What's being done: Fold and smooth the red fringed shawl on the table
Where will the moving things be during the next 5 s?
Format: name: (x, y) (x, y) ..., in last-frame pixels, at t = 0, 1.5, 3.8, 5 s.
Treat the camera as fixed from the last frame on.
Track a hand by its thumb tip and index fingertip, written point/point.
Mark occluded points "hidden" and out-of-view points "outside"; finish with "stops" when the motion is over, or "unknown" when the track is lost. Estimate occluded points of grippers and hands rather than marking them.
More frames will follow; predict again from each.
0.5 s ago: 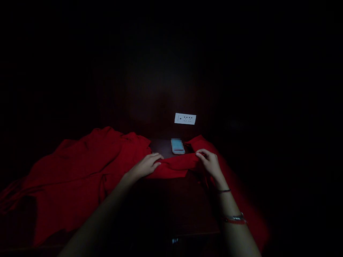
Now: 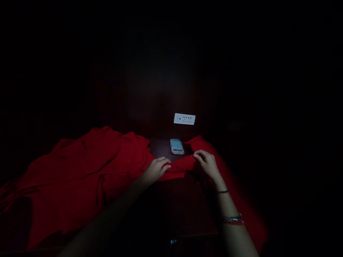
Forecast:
red fringed shawl: (175, 168) (171, 150) (157, 147) (164, 180)
left hand: (171, 165)/(172, 167) (150, 153)/(152, 152) unknown
right hand: (195, 155)/(194, 156) (211, 135)/(209, 135) (217, 126)/(215, 128) (220, 171)/(217, 173)

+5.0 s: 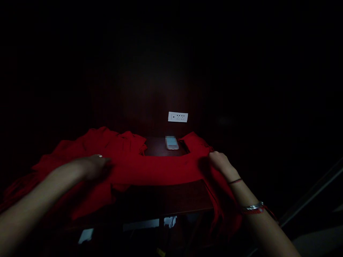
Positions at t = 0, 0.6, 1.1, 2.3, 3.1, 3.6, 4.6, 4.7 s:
red fringed shawl: (161, 171) (164, 170) (164, 170) (169, 168) (169, 163) (170, 170) (160, 169) (160, 169)
right hand: (209, 159)/(207, 162) (173, 175)/(173, 165) (169, 174)/(171, 164) (209, 139)/(207, 140) (216, 135)/(216, 139) (207, 143)/(207, 144) (202, 159)/(202, 151) (199, 158)/(198, 150)

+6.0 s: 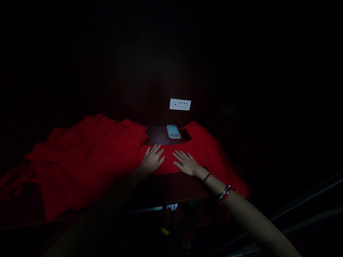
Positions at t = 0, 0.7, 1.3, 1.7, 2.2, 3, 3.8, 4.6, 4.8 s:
red fringed shawl: (169, 159) (169, 159) (169, 159) (169, 159) (169, 159) (169, 159) (169, 159) (153, 161) (155, 160)
left hand: (164, 159)/(163, 151) (155, 159)/(154, 151) (161, 155)/(157, 148) (159, 152)/(156, 145) (160, 156)/(158, 149) (151, 158)/(148, 148) (119, 146)/(120, 139) (95, 165)/(101, 162) (94, 163)/(99, 161)
right hand: (174, 163)/(173, 154) (166, 154)/(168, 146) (168, 156)/(168, 149) (170, 153)/(171, 145) (170, 156)/(172, 148) (168, 157)/(169, 149) (135, 149)/(135, 144) (128, 174)/(130, 173) (130, 168)/(131, 168)

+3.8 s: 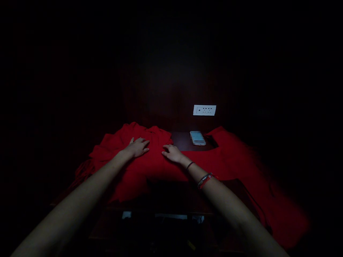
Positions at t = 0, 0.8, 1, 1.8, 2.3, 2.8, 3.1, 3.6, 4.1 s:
left hand: (149, 150)/(149, 143) (133, 165)/(136, 163) (133, 163)/(136, 162) (154, 153)/(152, 144) (149, 159)/(152, 152) (161, 178)/(161, 179) (162, 174)/(161, 177) (161, 175)/(160, 179) (162, 177)/(159, 180)
right hand: (163, 153)/(162, 148) (157, 176)/(158, 175) (159, 170)/(160, 171) (166, 163)/(166, 153) (171, 168)/(170, 158) (175, 180)/(173, 179) (177, 178)/(175, 180) (178, 178)/(175, 180) (180, 178)/(178, 181)

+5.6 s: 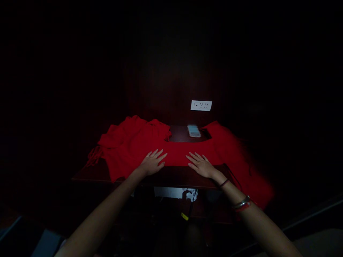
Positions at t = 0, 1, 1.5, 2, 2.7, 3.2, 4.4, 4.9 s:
red fringed shawl: (177, 154) (183, 154) (183, 154) (184, 154) (185, 153) (183, 155) (190, 154) (190, 154)
left hand: (163, 163)/(167, 154) (170, 161)/(171, 162) (170, 161)/(171, 163) (172, 163)/(171, 163) (168, 158)/(171, 158) (167, 167)/(167, 168) (178, 152)/(176, 146) (185, 150)/(181, 144)
right hand: (189, 165)/(185, 157) (198, 159)/(198, 161) (197, 161)/(198, 162) (198, 163)/(198, 165) (200, 159)/(199, 160) (200, 167)/(199, 168) (197, 151)/(199, 144) (224, 147)/(224, 141)

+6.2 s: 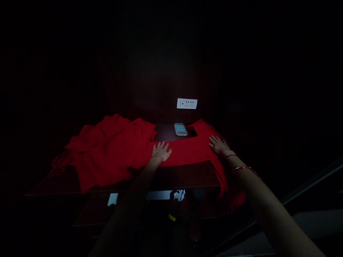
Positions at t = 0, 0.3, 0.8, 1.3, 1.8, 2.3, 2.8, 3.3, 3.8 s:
red fringed shawl: (177, 153) (177, 153) (177, 153) (177, 153) (151, 155) (151, 150) (152, 156) (147, 156) (155, 155)
right hand: (209, 144)/(209, 138) (188, 150)/(187, 142) (204, 145)/(204, 138) (161, 154)/(161, 148) (138, 135)/(139, 129) (157, 132)/(156, 129) (165, 142)/(162, 136) (153, 149)/(151, 148) (171, 145)/(169, 144)

